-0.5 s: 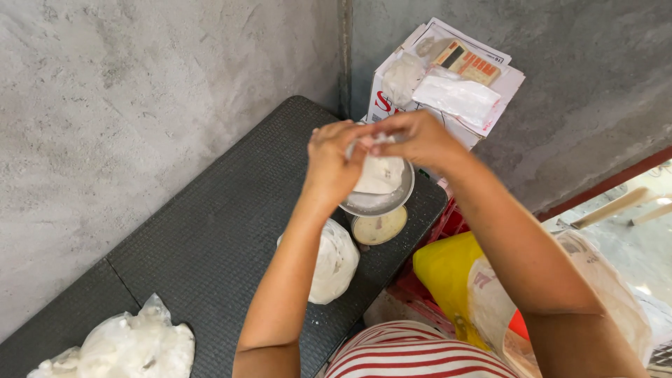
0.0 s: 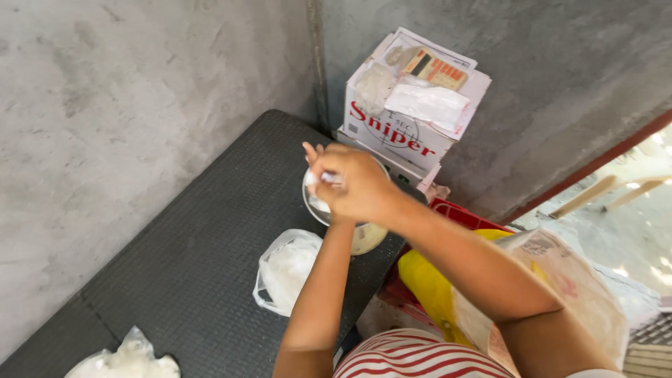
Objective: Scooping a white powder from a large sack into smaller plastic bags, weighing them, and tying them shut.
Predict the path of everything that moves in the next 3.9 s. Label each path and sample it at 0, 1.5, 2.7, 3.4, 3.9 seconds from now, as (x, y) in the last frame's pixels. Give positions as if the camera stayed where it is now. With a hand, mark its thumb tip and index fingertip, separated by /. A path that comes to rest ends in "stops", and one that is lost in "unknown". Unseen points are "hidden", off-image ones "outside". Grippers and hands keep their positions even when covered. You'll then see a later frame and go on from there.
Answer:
small plastic bag of white powder: (319, 189) (366, 187) (343, 193) (344, 195) (349, 195)
left hand: (372, 172)/(337, 146) (346, 172)/(356, 164) (344, 177)/(344, 178) (341, 181)/(337, 178) (338, 188)/(335, 182)
right hand: (315, 189)/(318, 180) (367, 162)/(368, 154) (349, 176)/(349, 171) (346, 179)/(349, 178) (352, 176)/(357, 173)

